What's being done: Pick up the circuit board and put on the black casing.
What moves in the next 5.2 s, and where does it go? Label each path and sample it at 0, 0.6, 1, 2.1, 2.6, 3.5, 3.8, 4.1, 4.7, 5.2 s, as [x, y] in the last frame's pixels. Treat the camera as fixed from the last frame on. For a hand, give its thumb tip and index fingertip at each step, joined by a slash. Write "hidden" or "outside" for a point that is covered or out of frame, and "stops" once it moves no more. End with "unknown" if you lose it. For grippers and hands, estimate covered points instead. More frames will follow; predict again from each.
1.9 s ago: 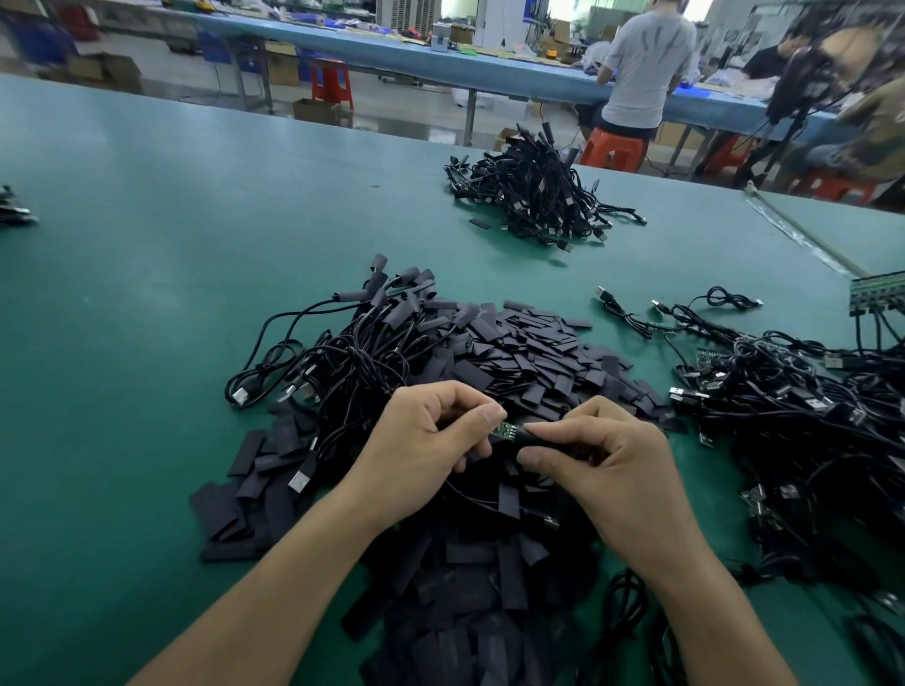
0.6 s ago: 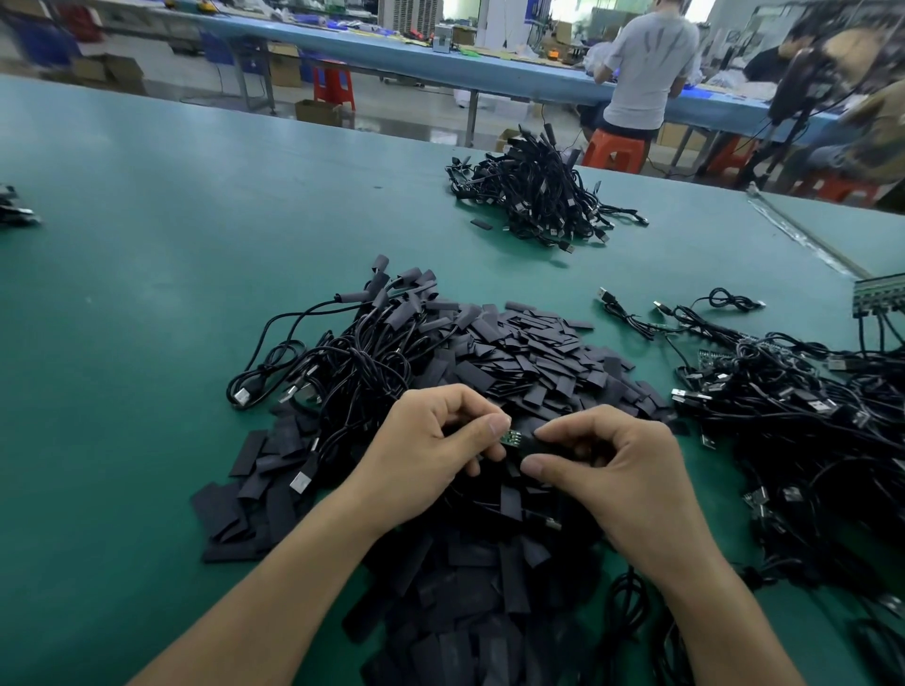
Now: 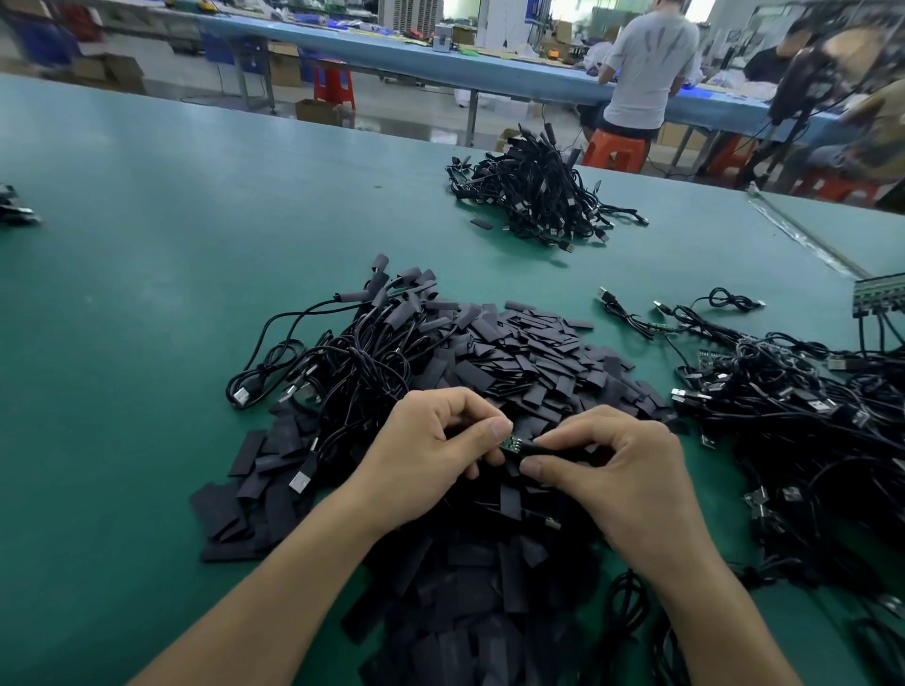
green circuit board with black USB cable: [512, 444] [508, 445] [508, 444] [508, 435] [503, 421] [511, 420] [512, 422] [511, 431] [512, 439] [506, 431]
black sleeve casing: [546, 453] [542, 454] [542, 454] [536, 442] [541, 429] [550, 420] [552, 419] [547, 426] [545, 434] [547, 437]
left hand: [503, 424]/[507, 431] [504, 422]/[504, 432] [504, 424]/[504, 433] [503, 420]/[501, 415] [489, 418]/[490, 417] [501, 421]/[495, 408] [499, 423]/[493, 414] [500, 435]/[491, 416] [503, 447]/[489, 422] [501, 437]/[481, 407]
right hand: [516, 471]/[532, 447] [511, 471]/[528, 447] [513, 464]/[526, 450] [511, 455]/[528, 436] [522, 445]/[528, 412] [536, 435]/[551, 394] [532, 440]/[537, 407] [523, 445]/[535, 408] [513, 453]/[535, 418] [518, 456]/[540, 426]

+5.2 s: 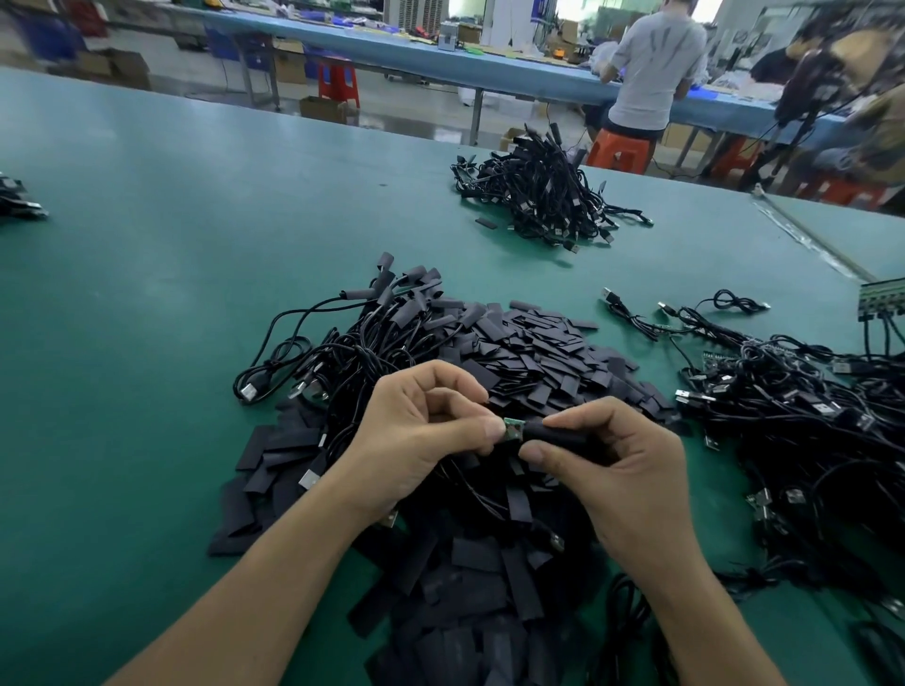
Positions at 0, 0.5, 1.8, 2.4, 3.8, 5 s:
right hand: [524, 454]/[546, 425] [523, 448]/[532, 412] [534, 446]/[546, 406] [529, 452]/[541, 413] [518, 459]/[523, 422] [513, 455]/[520, 415]

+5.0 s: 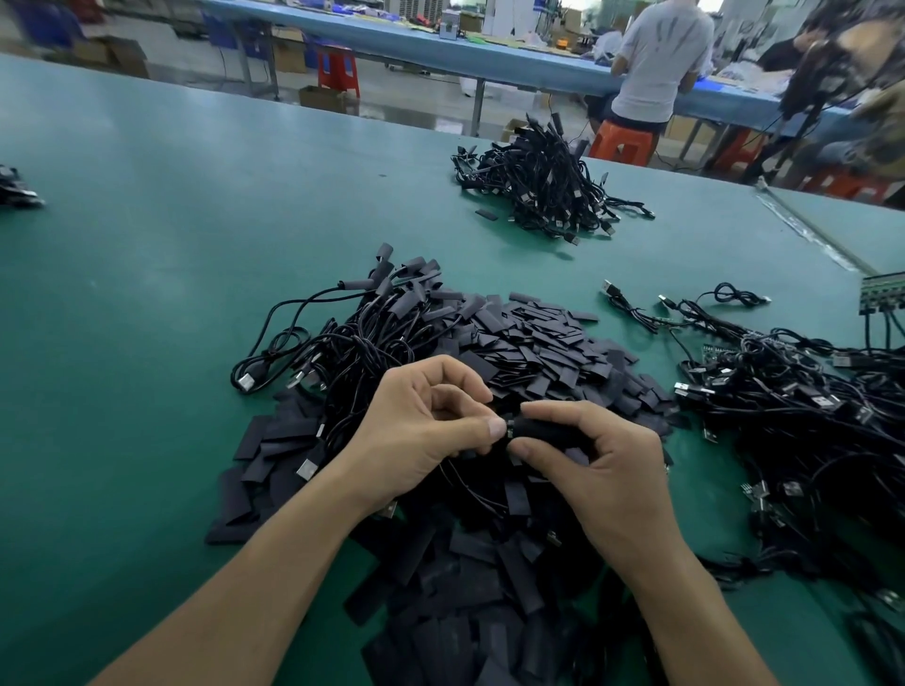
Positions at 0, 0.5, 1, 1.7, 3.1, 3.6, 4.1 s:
green circuit board with black USB cable: [509, 429] [506, 432] [504, 430] [502, 424] [439, 262] hidden hidden
black sleeve casing: [540, 431] [537, 434] [536, 433] [532, 427] [461, 249] hidden hidden
green circuit board with black USB cable: hidden hidden hidden hidden hidden [617, 480] [576, 406]
left hand: [500, 431]/[486, 405] [498, 435]/[484, 408] [498, 428]/[484, 412] [497, 424]/[485, 408] [438, 266]/[424, 308] [490, 337]/[484, 336] [578, 416]/[567, 416]
right hand: [511, 446]/[519, 406] [512, 439]/[517, 414] [513, 436]/[515, 411] [504, 434]/[514, 393] [628, 390]/[620, 386] [623, 444]/[627, 414] [595, 399]/[589, 384]

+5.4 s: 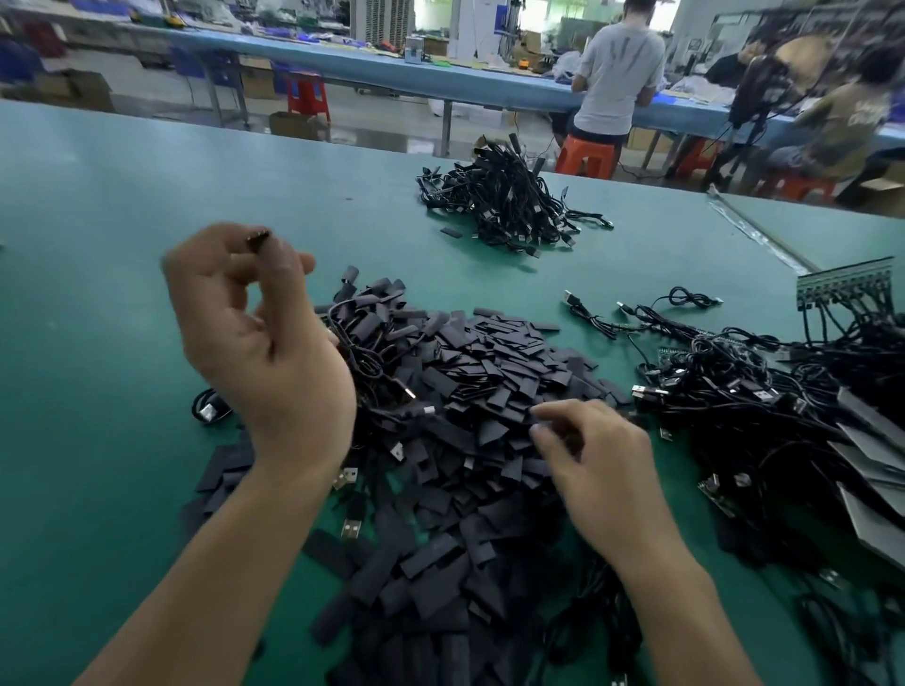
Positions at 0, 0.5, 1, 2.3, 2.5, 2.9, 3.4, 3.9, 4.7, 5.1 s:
green circuit board with black USB cable: [259, 240] [477, 372] [427, 368] [379, 291] [390, 272] [499, 435] [466, 402] [473, 418] [478, 442] [479, 448]
black sleeve casing: hidden [515, 449] [532, 399] [508, 427] [518, 423] [529, 420] [505, 436] [507, 430] [507, 447] [506, 450]
left hand: [267, 232]/[260, 237] [459, 371]/[484, 351] [415, 368]/[417, 370] [363, 298]/[369, 284] [372, 281]/[374, 267] [494, 429]/[502, 412] [461, 400]/[460, 423] [457, 412]/[481, 412] [464, 433]/[486, 432] [476, 454]/[487, 431]
right hand: [534, 427]/[529, 409] [490, 459]/[508, 414] [542, 408]/[543, 386] [498, 439]/[496, 413] [502, 436]/[506, 413] [526, 412]/[521, 405] [475, 451]/[487, 415] [497, 441]/[494, 416] [491, 458]/[493, 426] [495, 469]/[495, 434]

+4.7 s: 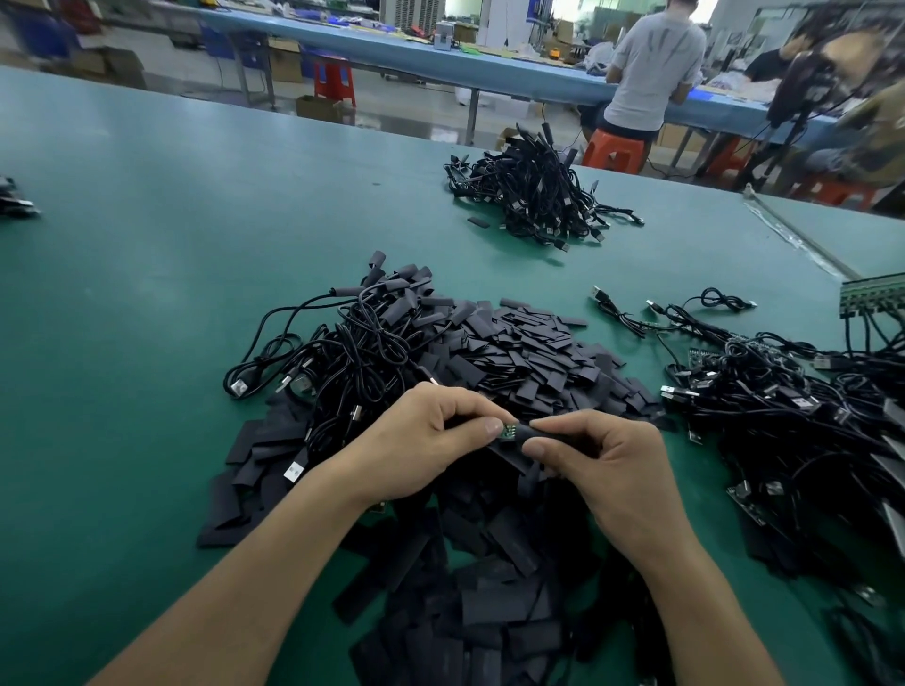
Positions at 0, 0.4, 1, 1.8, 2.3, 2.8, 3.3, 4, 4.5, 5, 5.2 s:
green circuit board with black USB cable: [508, 431] [509, 438] [505, 433] [498, 439] [492, 433] [486, 427] [378, 264] hidden hidden hidden hidden
black sleeve casing: [540, 438] [538, 441] [541, 436] [529, 441] [520, 425] [507, 417] [395, 250] hidden hidden hidden hidden
green circuit board with black USB cable: hidden hidden hidden hidden hidden hidden [617, 457] [609, 448] [555, 398] [542, 386] [458, 298]
green circuit board with black USB cable: hidden hidden hidden hidden hidden hidden [623, 454] [620, 446] [571, 395] [567, 388] [664, 385]
left hand: [493, 422]/[516, 422] [505, 443]/[517, 421] [494, 421]/[494, 444] [486, 441]/[475, 424] [485, 431]/[478, 421] [478, 425]/[460, 414] [372, 259]/[368, 260] [550, 399]/[542, 403] [572, 416]/[552, 424] [560, 395]/[543, 415] [485, 301]/[495, 315]
right hand: [523, 448]/[526, 416] [527, 460]/[527, 424] [520, 448]/[527, 417] [506, 449]/[510, 421] [510, 438]/[527, 391] [518, 425]/[522, 395] [621, 438]/[634, 469] [600, 450]/[633, 429] [571, 404]/[562, 402] [574, 388]/[558, 396] [661, 383]/[658, 395]

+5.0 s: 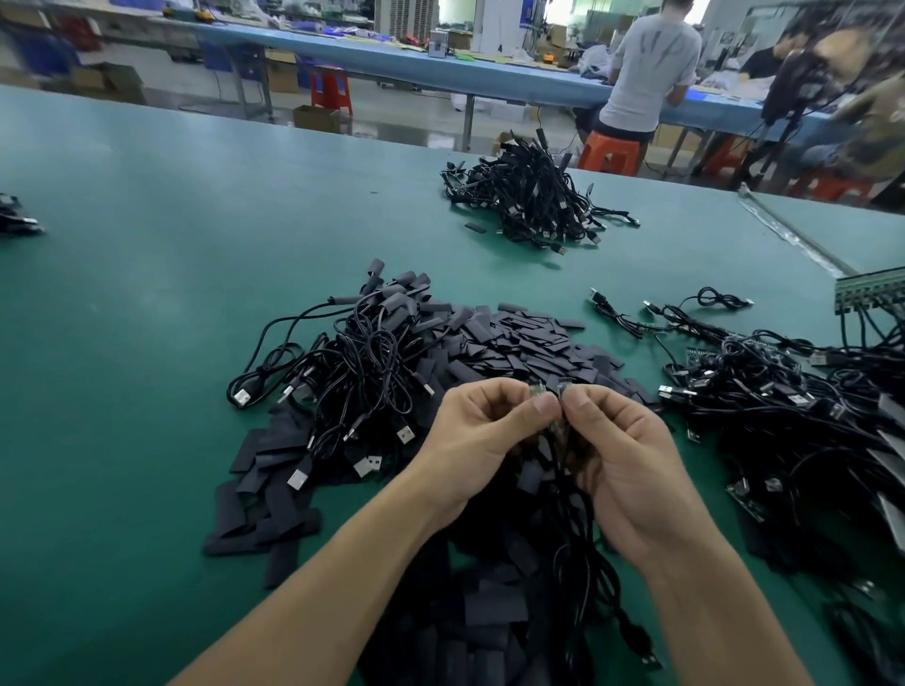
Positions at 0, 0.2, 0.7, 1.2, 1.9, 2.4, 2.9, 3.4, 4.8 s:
green circuit board with black USB cable: [539, 390] [454, 307] [470, 327] [477, 345] [490, 374] [503, 389] [503, 389] [506, 403] [506, 409]
black sleeve casing: hidden hidden hidden [489, 380] [545, 413] [522, 414] [532, 423] [534, 411] [533, 429]
green circuit board with black USB cable: [561, 392] [658, 386] [644, 406] [630, 427] stops
left hand: [556, 399]/[540, 418] [480, 309]/[490, 322] [460, 335]/[464, 291] [464, 356]/[471, 344] [479, 387]/[486, 372] [493, 394]/[496, 399] [492, 397]/[493, 394] [486, 387]/[502, 410] [495, 405]/[506, 403]
right hand: [569, 391]/[554, 399] [656, 383]/[653, 396] [530, 413]/[517, 374] [484, 383]/[483, 372] [545, 407]/[559, 414] [528, 426]/[538, 415] [507, 432]/[515, 401] [536, 421]/[537, 401] [508, 437]/[509, 410]

